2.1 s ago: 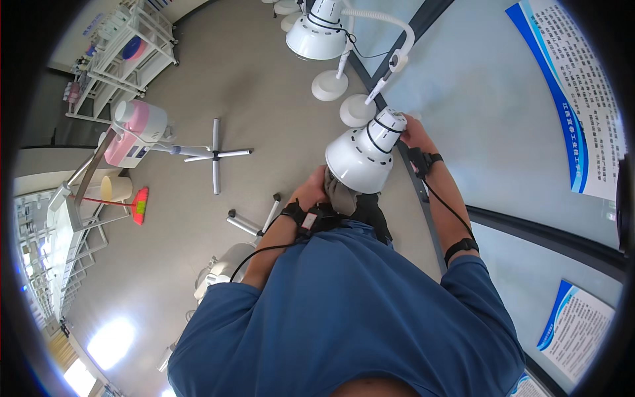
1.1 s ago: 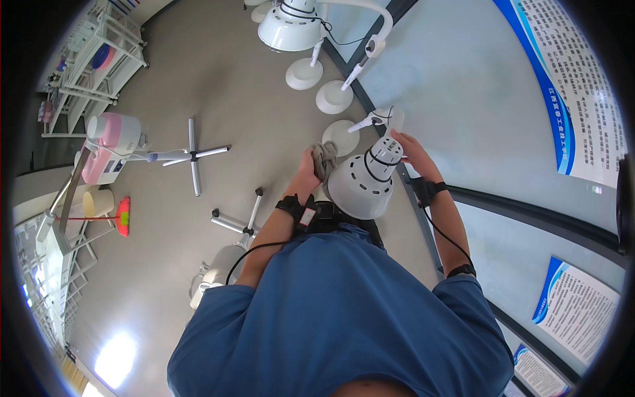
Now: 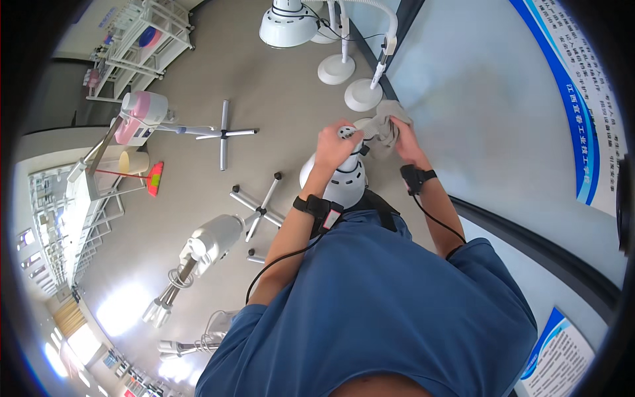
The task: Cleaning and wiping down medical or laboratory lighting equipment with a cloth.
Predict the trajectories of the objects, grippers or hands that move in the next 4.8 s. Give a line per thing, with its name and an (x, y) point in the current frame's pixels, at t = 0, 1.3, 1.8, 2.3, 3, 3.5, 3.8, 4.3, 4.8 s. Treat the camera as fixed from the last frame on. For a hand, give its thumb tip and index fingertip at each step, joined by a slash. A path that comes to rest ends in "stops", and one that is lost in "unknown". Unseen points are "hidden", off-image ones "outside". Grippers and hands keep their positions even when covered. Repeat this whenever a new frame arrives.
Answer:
gray cleaning cloth: (388, 122) (362, 123) (350, 128) (369, 114) (378, 116) (374, 115) (382, 113) (373, 109) (355, 133)
white gooseneck floor lamp: (339, 171) (316, 165) (311, 163) (311, 166) (315, 177) (308, 185) (311, 182) (317, 169) (328, 166)
left hand: (360, 132)/(354, 128) (351, 132)/(326, 98) (339, 135)/(318, 97) (342, 137)/(326, 103) (341, 136)/(332, 132) (334, 140)/(326, 137) (338, 142)/(330, 139) (342, 134)/(334, 128) (326, 153)/(311, 134)
right hand: (385, 131)/(389, 113) (376, 117)/(363, 103) (363, 126)/(348, 113) (373, 116)/(367, 99) (376, 117)/(374, 103) (373, 122)/(386, 108) (375, 119)/(386, 107) (374, 123)/(374, 101) (357, 132)/(345, 119)

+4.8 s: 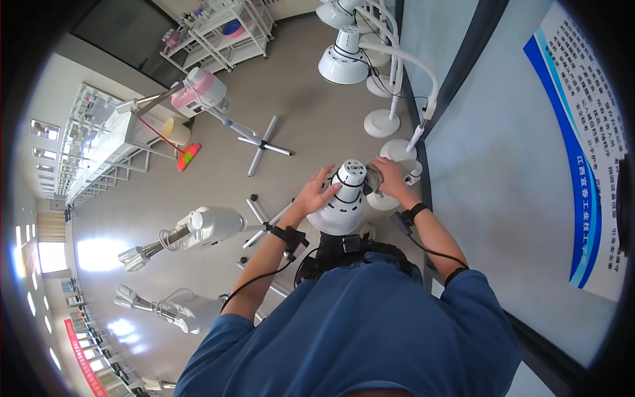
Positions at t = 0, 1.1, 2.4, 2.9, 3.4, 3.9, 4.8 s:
gray cleaning cloth: (374, 179) (425, 206) (418, 71) (382, 67) (373, 74) (377, 79) (399, 75)
white gooseneck floor lamp: (340, 200) (405, 275) (402, 172) stops
left hand: (340, 183)/(334, 163) (394, 276)/(402, 249) (304, 168)/(313, 170) (332, 92)/(324, 87) (367, 55)/(354, 45) (365, 61)/(354, 50) (360, 66)/(347, 57)
right hand: (377, 178)/(370, 163) (440, 221)/(432, 211) (428, 62)/(431, 59) (383, 81)/(386, 67) (375, 70)/(372, 50) (383, 76)/(378, 63) (368, 81)/(365, 63)

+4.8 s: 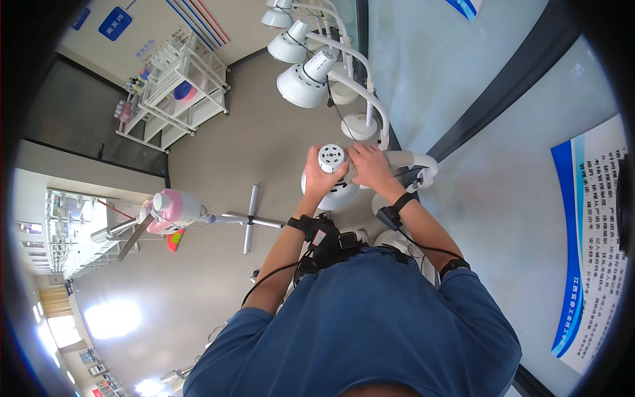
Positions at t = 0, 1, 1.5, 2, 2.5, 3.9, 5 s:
gray cleaning cloth: (391, 160) (403, 161) (405, 161) (395, 162) (400, 160) (420, 159) (422, 171)
left hand: (347, 161)/(328, 148) (351, 159)/(332, 148) (359, 167)/(338, 151) (353, 159)/(332, 146) (355, 162)/(335, 144) (393, 162)/(385, 158) (380, 162)/(378, 162)
right hand: (356, 172)/(350, 151) (362, 171)/(358, 149) (404, 158)/(408, 146) (391, 161)/(395, 140) (398, 159)/(398, 140) (419, 159)/(427, 148) (422, 170)/(427, 163)

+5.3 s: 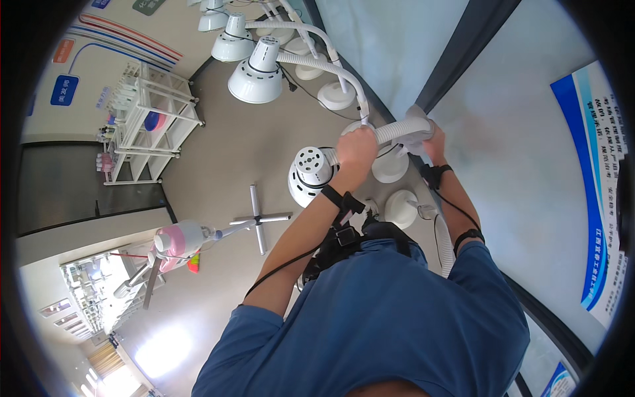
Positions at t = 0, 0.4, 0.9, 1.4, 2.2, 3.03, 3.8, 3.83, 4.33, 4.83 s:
gray cleaning cloth: (418, 131) (399, 124) (412, 119) (373, 148) (307, 175) (340, 164) (338, 177) (340, 177) (339, 182) (344, 181)
white gooseneck floor lamp: (313, 177) (312, 173) (328, 169) (320, 170) (315, 184) (317, 170) (315, 160) (316, 159) (314, 169) (316, 167)
left hand: (366, 139)/(363, 136) (366, 144)/(365, 134) (332, 163)/(312, 138) (336, 166)/(303, 140) (326, 168)/(303, 143) (325, 172)/(303, 150) (323, 166)/(298, 143) (323, 165)/(298, 143) (322, 173)/(298, 150) (328, 169)/(300, 143)
right hand: (418, 127)/(422, 118) (403, 122)/(404, 111) (416, 119)/(416, 109) (374, 155)/(365, 119) (297, 171)/(279, 161) (335, 181)/(332, 151) (342, 171)/(333, 140) (341, 166)/(331, 137) (351, 183)/(332, 153) (354, 184)/(346, 148)

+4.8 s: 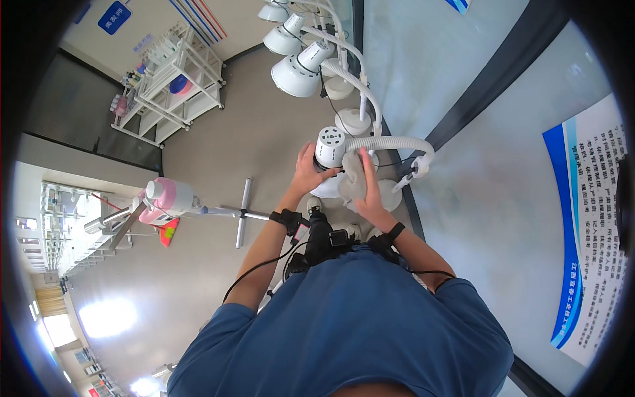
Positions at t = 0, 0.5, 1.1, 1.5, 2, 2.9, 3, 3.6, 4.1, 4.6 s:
gray cleaning cloth: (352, 179) (322, 147) (332, 148) (321, 159) (361, 146) (380, 153) (396, 152) (418, 171) (351, 187) (355, 186)
white gooseneck floor lamp: (329, 162) (331, 174) (326, 184) (330, 181) (335, 168) (337, 167) (335, 168) (334, 174) (327, 168) (326, 170)
left hand: (338, 169)/(320, 139) (335, 170)/(321, 140) (332, 183)/(323, 158) (334, 182)/(327, 157) (341, 178)/(313, 146) (352, 165)/(329, 142) (349, 167)/(326, 143) (342, 181)/(320, 150) (340, 171)/(315, 147) (341, 173)/(315, 150)
right hand: (359, 186)/(363, 149) (326, 149)/(325, 116) (316, 171)/(315, 167) (331, 177)/(319, 168) (372, 159)/(367, 133) (383, 156)/(385, 138) (394, 155)/(398, 138) (411, 183)/(419, 167) (354, 181)/(355, 157) (357, 183)/(357, 161)

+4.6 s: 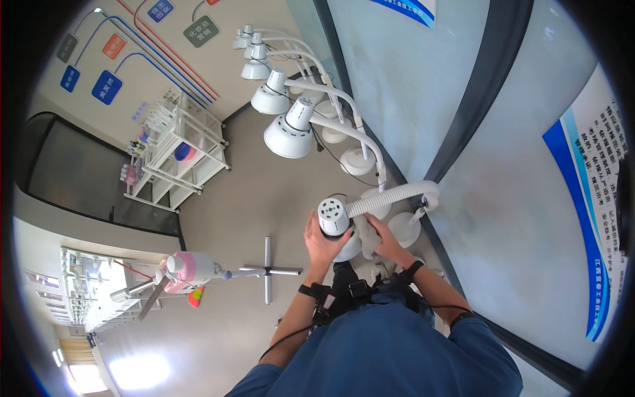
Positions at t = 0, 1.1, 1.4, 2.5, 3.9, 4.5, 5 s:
gray cleaning cloth: (366, 236) (351, 244) (349, 248) (336, 230) (325, 228) (333, 242) (332, 236)
white gooseneck floor lamp: (335, 227) (328, 224) (328, 227) (330, 207) (341, 214) (344, 226) (348, 226)
left hand: (350, 228)/(321, 210) (344, 227)/(317, 209) (343, 230)/(316, 211) (337, 241)/(313, 222) (310, 216)/(299, 204) (334, 239)/(318, 219) (328, 228)/(319, 212)
right hand: (368, 233)/(364, 211) (356, 252)/(355, 217) (355, 265)/(352, 230) (354, 249)/(330, 230) (384, 197)/(386, 190) (384, 202)/(385, 194) (378, 212)/(376, 203)

